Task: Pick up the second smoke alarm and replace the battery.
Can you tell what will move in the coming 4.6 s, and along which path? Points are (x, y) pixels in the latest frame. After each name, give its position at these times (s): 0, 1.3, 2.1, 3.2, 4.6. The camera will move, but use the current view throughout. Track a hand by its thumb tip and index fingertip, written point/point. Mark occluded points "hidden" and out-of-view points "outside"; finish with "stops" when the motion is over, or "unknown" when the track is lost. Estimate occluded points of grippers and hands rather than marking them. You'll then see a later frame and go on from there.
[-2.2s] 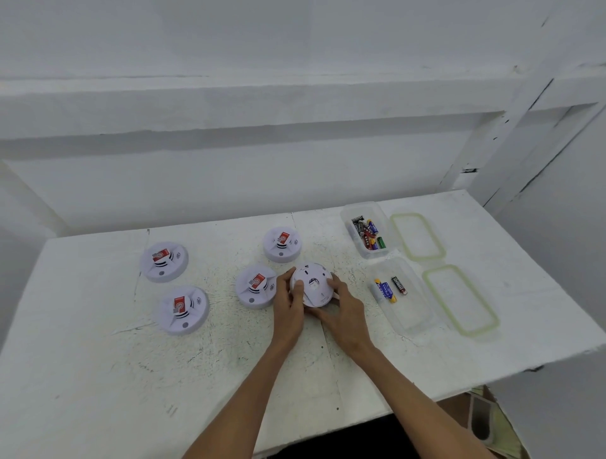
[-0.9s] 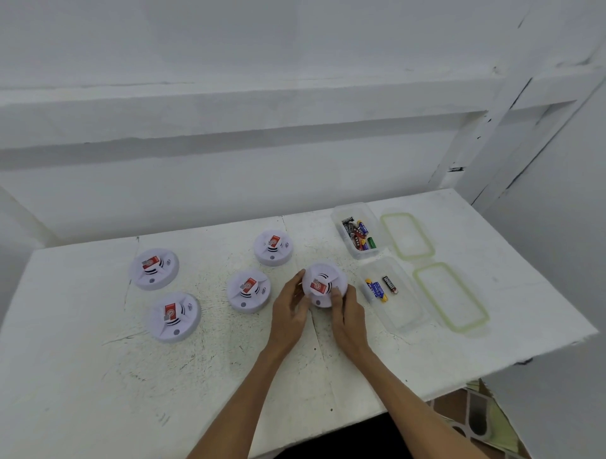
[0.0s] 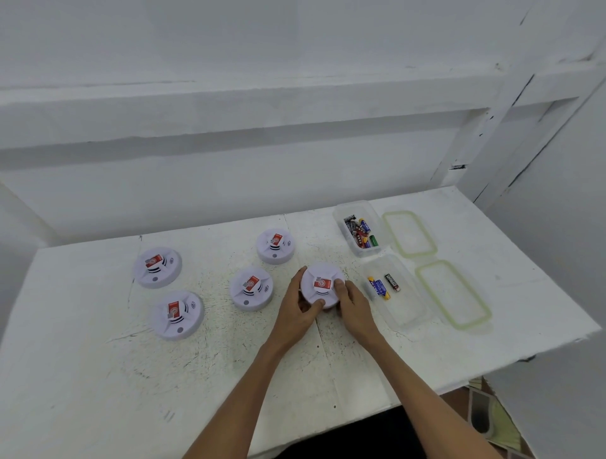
left hand: (322, 299)/(306, 269) (304, 291)/(307, 270) stops

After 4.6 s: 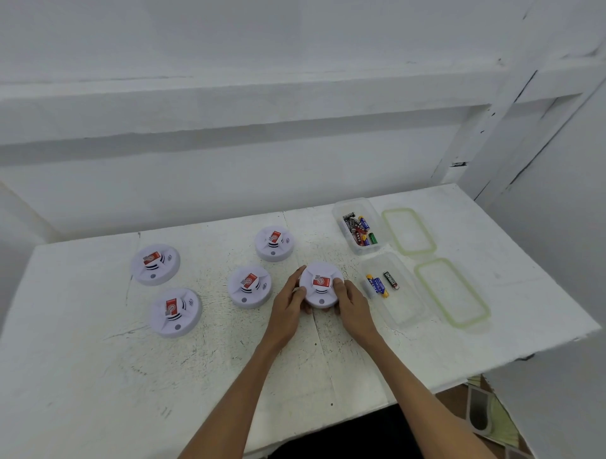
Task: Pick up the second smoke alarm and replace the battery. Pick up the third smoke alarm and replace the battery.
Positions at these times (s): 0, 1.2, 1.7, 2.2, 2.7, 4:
white round smoke alarm: (321, 284) (221, 244) (220, 249) (232, 243) (221, 249) (221, 249)
white round smoke alarm: (275, 242) (275, 242) (275, 242) (269, 239) (272, 239) (298, 272)
left hand: (302, 288)/(304, 269) (210, 256)/(216, 241) (212, 266)/(212, 264) (237, 247)/(234, 230) (263, 248)/(259, 241) (283, 252)/(305, 256)
right hand: (337, 279)/(330, 295) (236, 252)/(239, 256) (238, 252)/(246, 257) (262, 247)/(270, 227) (263, 255)/(281, 230) (316, 257)/(319, 275)

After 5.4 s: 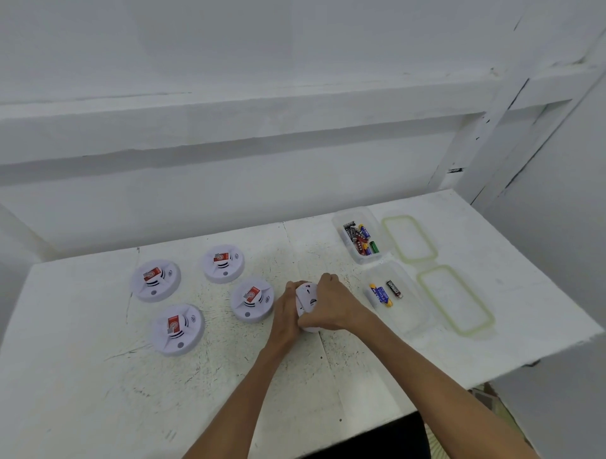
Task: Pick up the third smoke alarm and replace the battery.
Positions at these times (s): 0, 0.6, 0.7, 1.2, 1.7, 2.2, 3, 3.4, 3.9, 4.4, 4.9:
white round smoke alarm: (305, 307) (302, 307) (301, 307) (305, 297) (299, 288) (297, 290) (311, 294) (303, 291) (302, 292) (303, 295) (304, 297)
white mounting plate: (307, 297) (304, 300) (304, 299) (308, 289) (303, 282) (300, 283) (313, 286) (307, 285) (330, 270) (335, 279) (331, 275)
left hand: (295, 283)/(309, 286) (306, 303)/(302, 287) (308, 302)/(301, 288) (290, 276)/(312, 281) (289, 265)/(311, 271) (290, 270)/(312, 275) (295, 271)/(320, 279) (290, 268)/(313, 275) (303, 288)/(304, 280) (301, 288)/(296, 280) (302, 290)/(296, 279)
right hand: (300, 318)/(319, 287) (296, 323)/(313, 285) (295, 323)/(312, 285) (300, 299)/(312, 272) (296, 306)/(308, 271) (298, 312)/(306, 276) (305, 304)/(320, 280) (300, 294)/(314, 284) (330, 277)/(331, 271) (338, 290)/(344, 271) (327, 287)/(329, 271)

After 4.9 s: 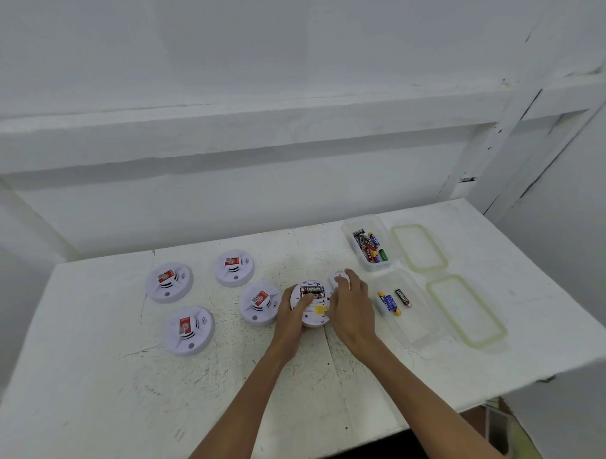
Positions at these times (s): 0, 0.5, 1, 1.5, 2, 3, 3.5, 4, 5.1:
white round smoke alarm: (312, 303) (310, 307) (310, 310) (304, 308) (323, 306) stops
black AA battery: (312, 289) (316, 289) (312, 291) (309, 294) (330, 287) (398, 296) stops
black AA battery: (313, 294) (317, 294) hidden hidden hidden (328, 299) (327, 299) (326, 300) (346, 283)
left hand: (311, 296)/(305, 285) (307, 297)/(309, 285) (295, 296)/(309, 287) (293, 293)/(310, 286) (307, 293)/(322, 286) (310, 295)/(323, 288) (309, 294)/(323, 288) (307, 296)/(320, 289) (303, 297)/(314, 290)
right hand: (335, 293)/(338, 277) (306, 289)/(315, 282) (301, 291)/(317, 285) (300, 289)/(304, 286) (328, 286)/(324, 277) (405, 301)/(397, 290) (351, 289)/(347, 294) (344, 296)/(340, 303) (358, 282)/(356, 279)

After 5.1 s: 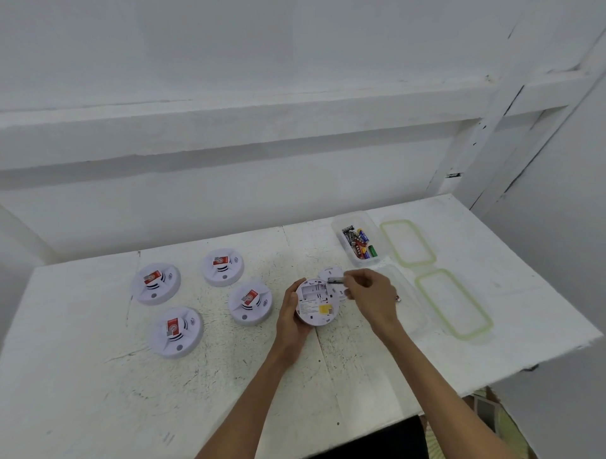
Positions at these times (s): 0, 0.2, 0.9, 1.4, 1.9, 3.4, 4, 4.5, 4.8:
black AA battery: (336, 280) (371, 272) (380, 285) (383, 291) stops
right hand: (348, 278)/(345, 276) (380, 273)/(379, 272) (383, 280)/(380, 282) (375, 251)/(365, 251) (363, 254)/(367, 253) (318, 293)/(322, 292) (344, 252)/(340, 247) (357, 241)/(342, 223) (354, 241)/(346, 228)

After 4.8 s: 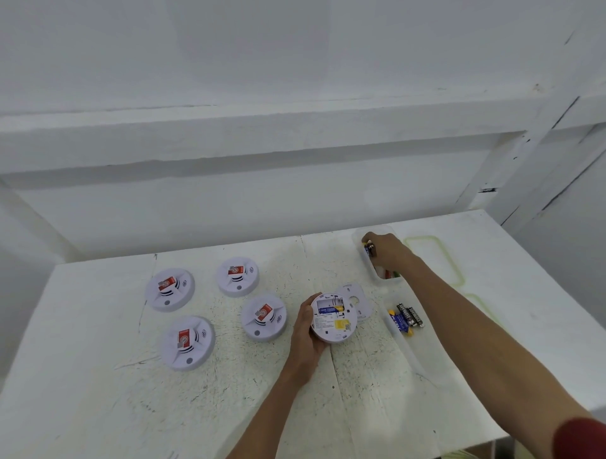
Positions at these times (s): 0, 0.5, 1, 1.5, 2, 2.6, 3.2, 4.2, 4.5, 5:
white round smoke alarm: (333, 317) (333, 316) (333, 317) (325, 320) (328, 320) (335, 327) (324, 320) (316, 314) stops
white mounting plate: (355, 300) (355, 300) (355, 300) (355, 300) (355, 300) (355, 300) (352, 300) (348, 295) (347, 296) (327, 303)
blue and yellow AA battery: (329, 309) (330, 310) (331, 309) (322, 310) (326, 311) (336, 320) (325, 311) (313, 307) (314, 308) (310, 311)
blue and yellow AA battery: hidden (391, 249) (379, 250) (330, 295) (329, 307) (336, 313) (322, 305) (310, 302) (311, 302) (306, 305)
left hand: (308, 309)/(321, 301) (308, 308)/(320, 300) (309, 308)/(321, 299) (307, 308)/(322, 299) (309, 307)/(322, 300) (322, 312)/(324, 304) (316, 312)/(314, 298) (296, 313)/(296, 298) stops
right hand: (376, 257)/(368, 243) (392, 243)/(389, 246) (375, 253)/(373, 252) (328, 300)/(326, 292) (333, 297)/(345, 286) (354, 309)/(345, 302) (363, 304)/(355, 299) (350, 309)/(361, 288) (348, 308)/(358, 296) (322, 313)/(338, 286)

